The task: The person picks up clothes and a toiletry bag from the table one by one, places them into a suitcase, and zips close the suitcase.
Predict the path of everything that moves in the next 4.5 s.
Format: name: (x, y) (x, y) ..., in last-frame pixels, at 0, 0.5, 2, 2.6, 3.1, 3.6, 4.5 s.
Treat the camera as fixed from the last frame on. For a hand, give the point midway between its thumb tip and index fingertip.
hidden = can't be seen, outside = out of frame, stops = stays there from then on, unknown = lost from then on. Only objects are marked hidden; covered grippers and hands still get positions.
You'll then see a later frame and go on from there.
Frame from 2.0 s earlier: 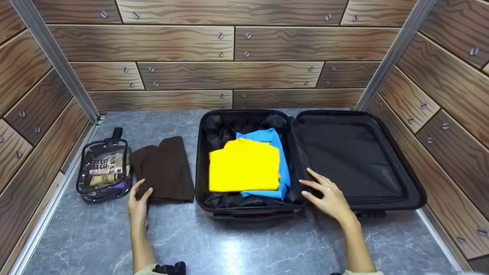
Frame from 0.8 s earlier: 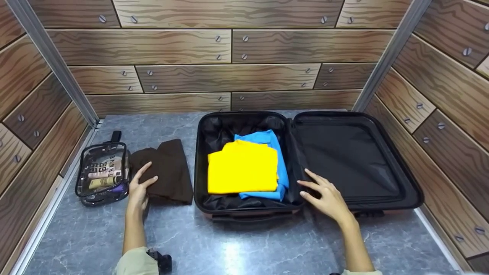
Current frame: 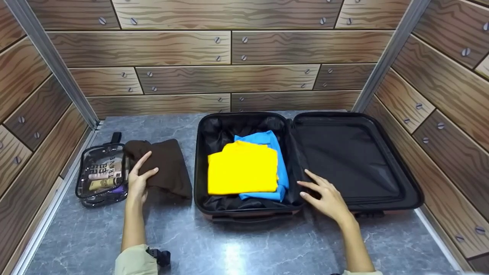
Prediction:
folded dark brown garment: (162, 168) (160, 163) (162, 153) (175, 153) (184, 150) (197, 149) (220, 149)
left hand: (165, 162) (163, 158) (163, 148) (174, 149) (184, 146) (197, 145) (221, 144)

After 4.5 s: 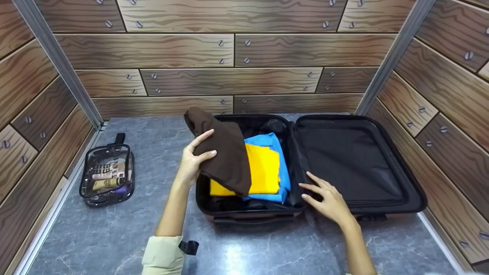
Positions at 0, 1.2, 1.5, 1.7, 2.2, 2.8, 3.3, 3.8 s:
folded dark brown garment: (222, 150) (246, 153) (252, 152) (254, 153) (259, 154) (258, 163) (253, 166) (252, 167)
left hand: (223, 145) (251, 146) (256, 145) (257, 145) (262, 145) (259, 156) (248, 170) (245, 170)

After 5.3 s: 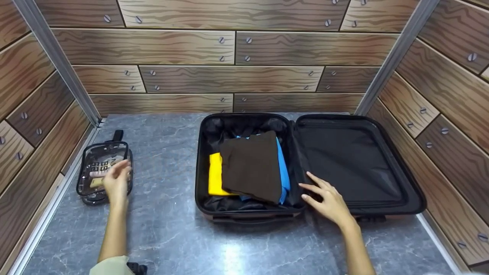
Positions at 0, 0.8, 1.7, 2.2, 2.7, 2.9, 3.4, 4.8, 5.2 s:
clear toiletry bag with black trim: (105, 172) (105, 171) (106, 171) (111, 173) (117, 173) (119, 173) (123, 174) (154, 151) (165, 150)
left hand: (140, 167) (102, 187) (103, 184) (113, 185) (119, 182) (120, 183) (124, 183) (150, 165) (162, 163)

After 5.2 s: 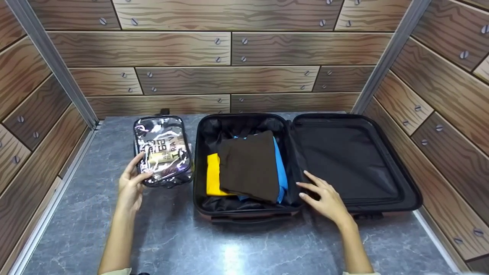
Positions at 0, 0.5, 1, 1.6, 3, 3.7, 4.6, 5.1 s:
clear toiletry bag with black trim: (163, 150) (184, 149) (200, 149) (213, 148) (241, 150) (254, 152) (261, 156) (261, 160)
left hand: (159, 165) (177, 163) (192, 162) (205, 159) (233, 158) (246, 159) (256, 164) (256, 167)

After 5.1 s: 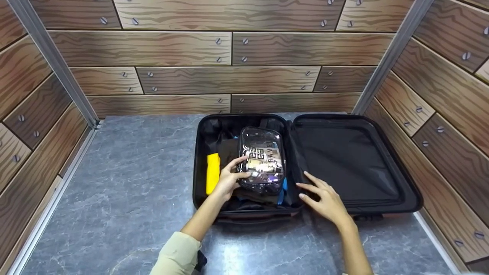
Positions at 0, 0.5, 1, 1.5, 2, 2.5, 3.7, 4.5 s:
left hand: (256, 168) (256, 169) (255, 167) (244, 167) (223, 186) (224, 193) stops

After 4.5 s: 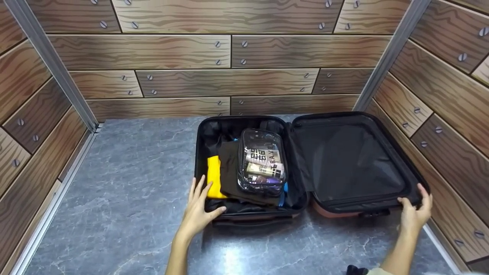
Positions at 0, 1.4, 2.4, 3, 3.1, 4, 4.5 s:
coral suitcase lid with black lining: (356, 161) (364, 141) (356, 133) (351, 130) (351, 129) (340, 124) (331, 121)
right hand: (411, 192) (420, 159) (403, 148) (400, 144) (399, 144) (368, 143) (350, 148)

